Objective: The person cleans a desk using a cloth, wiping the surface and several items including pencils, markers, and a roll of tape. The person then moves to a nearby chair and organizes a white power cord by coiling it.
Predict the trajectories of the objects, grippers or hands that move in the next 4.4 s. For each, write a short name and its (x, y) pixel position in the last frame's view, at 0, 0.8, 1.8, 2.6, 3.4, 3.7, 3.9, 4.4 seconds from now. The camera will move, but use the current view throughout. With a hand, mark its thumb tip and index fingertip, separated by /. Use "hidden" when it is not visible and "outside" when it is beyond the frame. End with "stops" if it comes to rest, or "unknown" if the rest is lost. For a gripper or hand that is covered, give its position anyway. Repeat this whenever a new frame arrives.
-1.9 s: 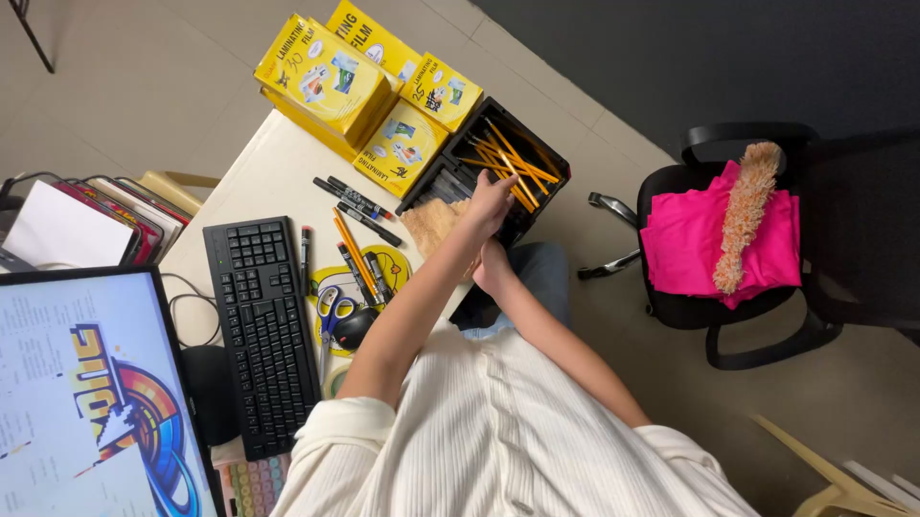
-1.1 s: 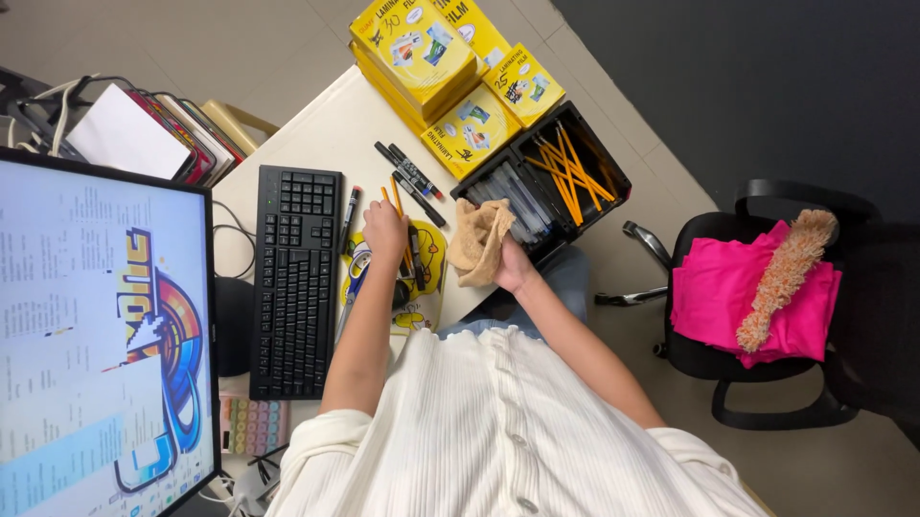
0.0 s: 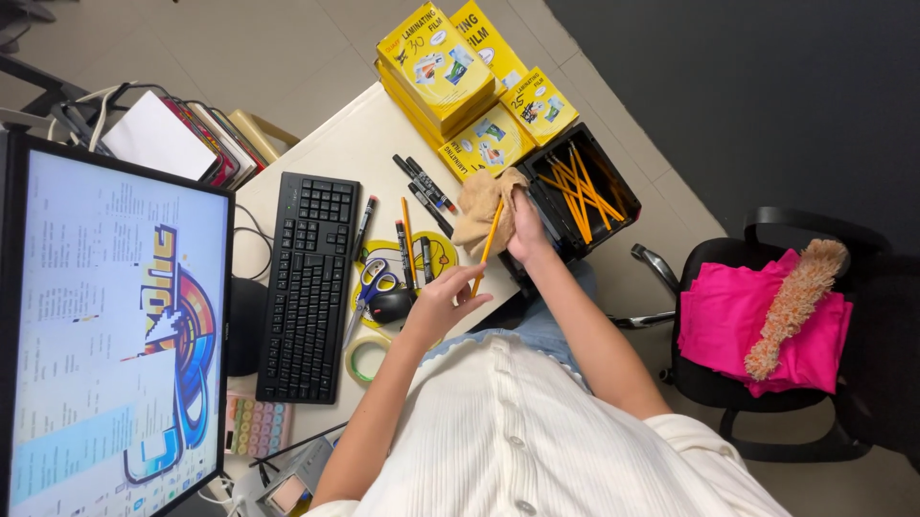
beige cleaning cloth: (483, 210) (508, 254) (503, 265) (469, 269) (488, 227) (497, 222) (502, 240) (523, 263)
yellow pencil: (487, 247) (506, 189) hidden hidden hidden hidden hidden hidden
yellow pencil: (408, 240) (408, 240) (408, 240) (431, 242) (502, 268) (510, 235) (493, 188) (528, 187)
left hand: (489, 296)/(484, 261) (516, 209)/(508, 200) (453, 211)/(454, 207) (439, 242)/(430, 238) (507, 330)/(506, 271) (517, 300)/(498, 259) (520, 265)/(492, 230) (533, 166)/(532, 181)
right hand: (518, 183)/(497, 179) (523, 228)/(504, 218) (520, 248)/(496, 243) (475, 256)/(455, 253) (517, 201)/(501, 196) (523, 209)/(506, 204) (512, 228)/(499, 218) (557, 227)/(540, 222)

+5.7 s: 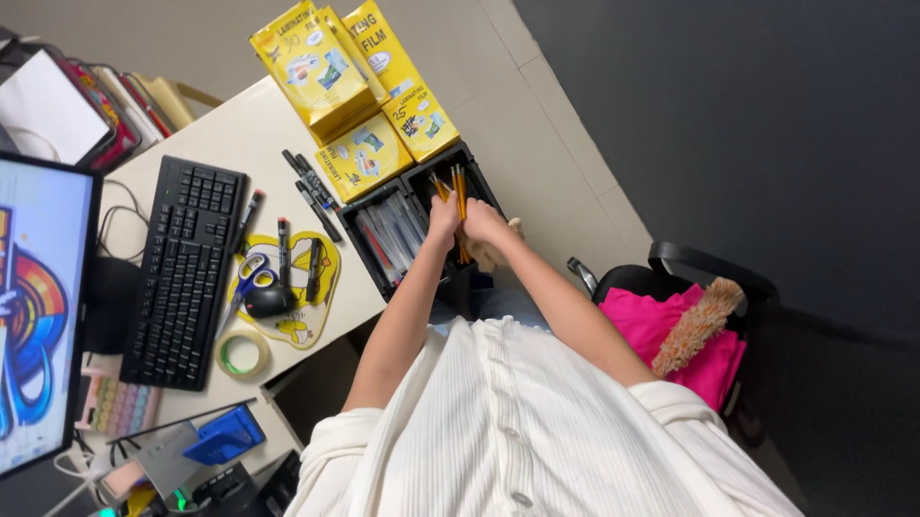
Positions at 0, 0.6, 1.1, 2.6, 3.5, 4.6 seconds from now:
left hand: (454, 189)/(447, 193) (461, 196)/(448, 203) (448, 207)/(441, 197) (455, 215)/(457, 223) (480, 234)/(467, 232) (469, 258)/(472, 235)
right hand: (465, 217)/(468, 209) (461, 215)/(456, 215) (477, 235)/(467, 234) (448, 237)/(458, 231) (450, 232)/(456, 207) (492, 230)/(494, 232)

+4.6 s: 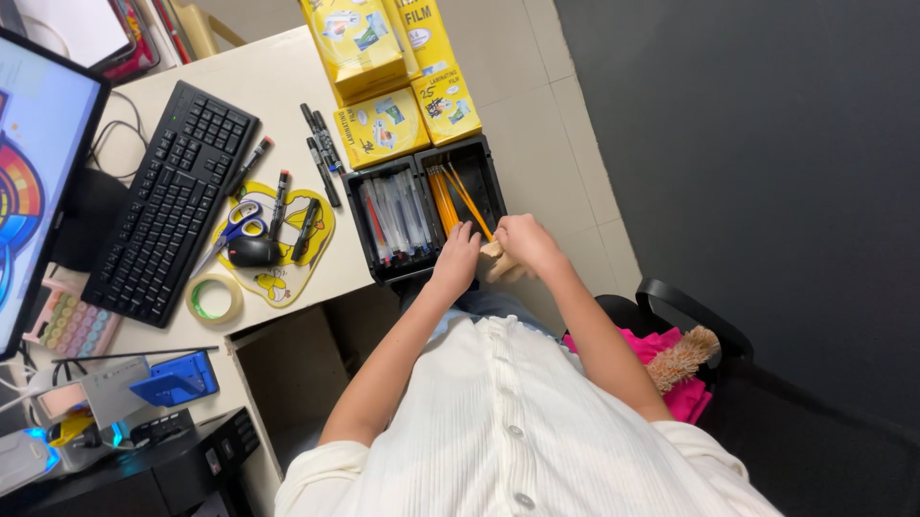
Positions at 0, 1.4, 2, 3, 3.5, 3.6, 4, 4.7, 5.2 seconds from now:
beige cleaning cloth: (505, 263) (458, 210) (320, 204) (311, 173) (301, 173) (313, 169) (303, 158) (296, 146) (287, 150)
short black marker: (305, 230) (305, 230) (302, 214) (305, 208) (302, 206) (290, 192) (285, 171) (296, 182) (311, 189)
left hand: (467, 255)/(475, 232) (415, 179)/(424, 180) (299, 204)/(295, 202) (286, 229)/(273, 190) (277, 230)/(272, 198) (257, 209)/(265, 189) (235, 170)/(244, 167) (263, 187)/(261, 169) (261, 184)/(266, 186)
right hand: (498, 230)/(499, 233) (474, 170)/(456, 181) (330, 170)/(299, 181) (315, 150)/(300, 158) (302, 146)/(296, 141) (307, 144)/(304, 137) (311, 154)/(311, 135) (300, 125)/(304, 115) (295, 142)/(286, 138)

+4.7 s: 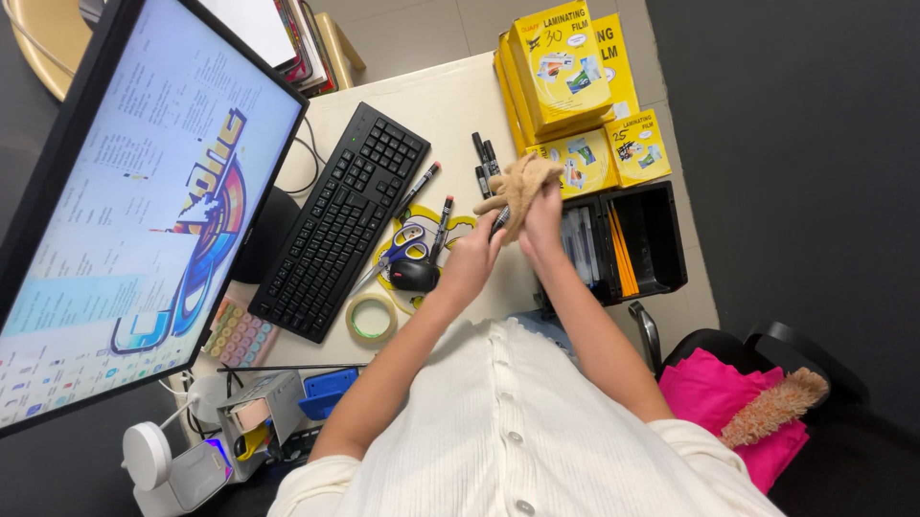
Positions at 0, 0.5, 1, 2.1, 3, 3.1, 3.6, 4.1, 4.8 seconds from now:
beige cleaning cloth: (519, 188) (499, 189) (542, 230) (718, 263) (529, 244) (518, 242) (473, 190) (478, 197) (497, 194)
short black marker: (500, 220) (507, 225) (527, 217) (633, 226) (646, 252) stops
black marker with orange end: (441, 230) (441, 230) hidden hidden (458, 220) (458, 213) (485, 237) (459, 228) (480, 217)
left hand: (507, 233)/(500, 214) (507, 231)/(501, 230) (536, 179)/(531, 170) (659, 228)/(654, 210) (445, 232)/(442, 223) (447, 231)/(444, 222) (498, 253)/(488, 224) (452, 225)/(468, 222) (477, 228)/(476, 212)
right hand: (532, 170)/(531, 159) (511, 183)/(498, 176) (547, 219)/(532, 202) (755, 240)/(729, 226) (541, 225)/(517, 220) (523, 224)/(501, 223) (480, 184)/(472, 175) (482, 190)/(481, 167) (508, 179)/(504, 162)

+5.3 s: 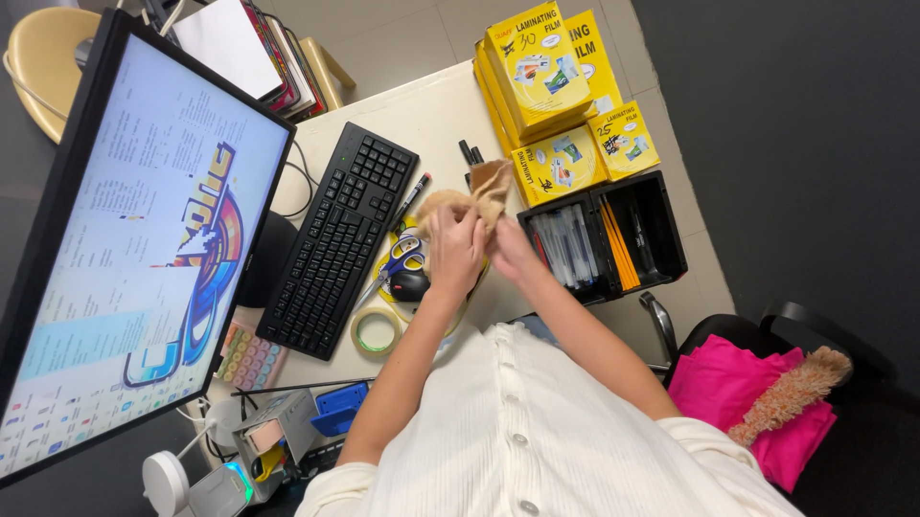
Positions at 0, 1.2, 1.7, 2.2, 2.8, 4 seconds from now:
beige cleaning cloth: (476, 200) (728, 232) (757, 244) (626, 233) (514, 236) (451, 196)
black marker with orange end: (484, 237) (642, 221) (639, 231) stops
black marker with orange end: (410, 201) (410, 201) (410, 201) (410, 201) (434, 214) (458, 232)
left hand: (481, 222)/(478, 207) (649, 197)/(641, 191) (647, 237)/(643, 207) (527, 211)/(529, 204) (422, 222)/(419, 214) (478, 242)/(454, 229)
right hand: (490, 205)/(472, 200) (770, 228)/(748, 209) (793, 238)/(758, 220) (665, 204)/(615, 197) (541, 213)/(501, 206) (464, 214)/(451, 198)

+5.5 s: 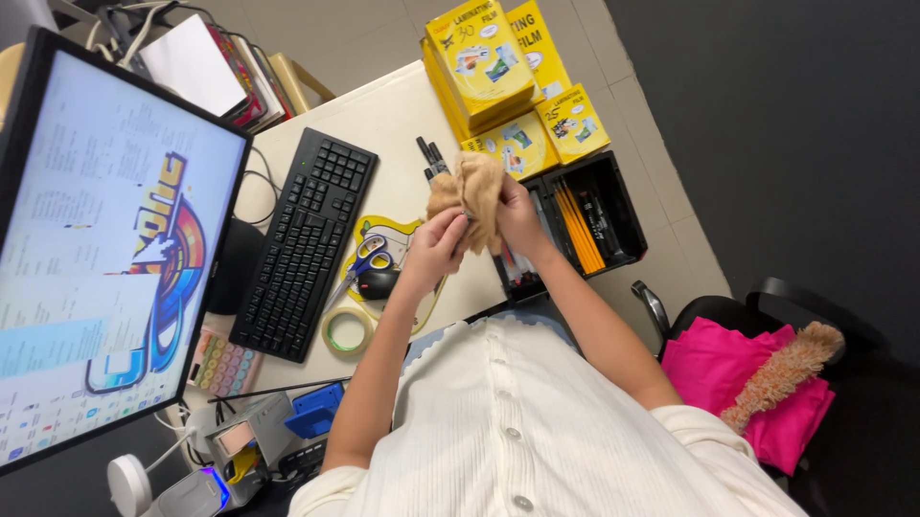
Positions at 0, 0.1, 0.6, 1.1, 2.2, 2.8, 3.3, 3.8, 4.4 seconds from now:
beige cleaning cloth: (471, 195) (500, 187) (672, 186) (674, 200) (452, 210) (409, 210) (404, 188) (382, 186) (414, 215)
black marker with orange end: (464, 224) (481, 212) (582, 214) hidden (597, 215) stops
slim black marker: (433, 180) (433, 180) (433, 180) (433, 180) (413, 186) (402, 237) (391, 236) (374, 226) (411, 247)
left hand: (463, 220)/(477, 221) (495, 211)/(492, 200) (592, 220)/(586, 210) (608, 226)/(601, 213) (413, 209)/(416, 209) (398, 251)/(406, 244) (379, 234)/(399, 233) (375, 221)/(379, 216) (396, 204)/(385, 201)
right hand: (482, 189)/(473, 175) (507, 176)/(500, 161) (693, 176)/(695, 156) (701, 183)/(668, 173) (445, 215)/(432, 208) (407, 182)/(403, 193) (404, 172)/(411, 166) (393, 211)/(388, 187) (411, 208)/(392, 207)

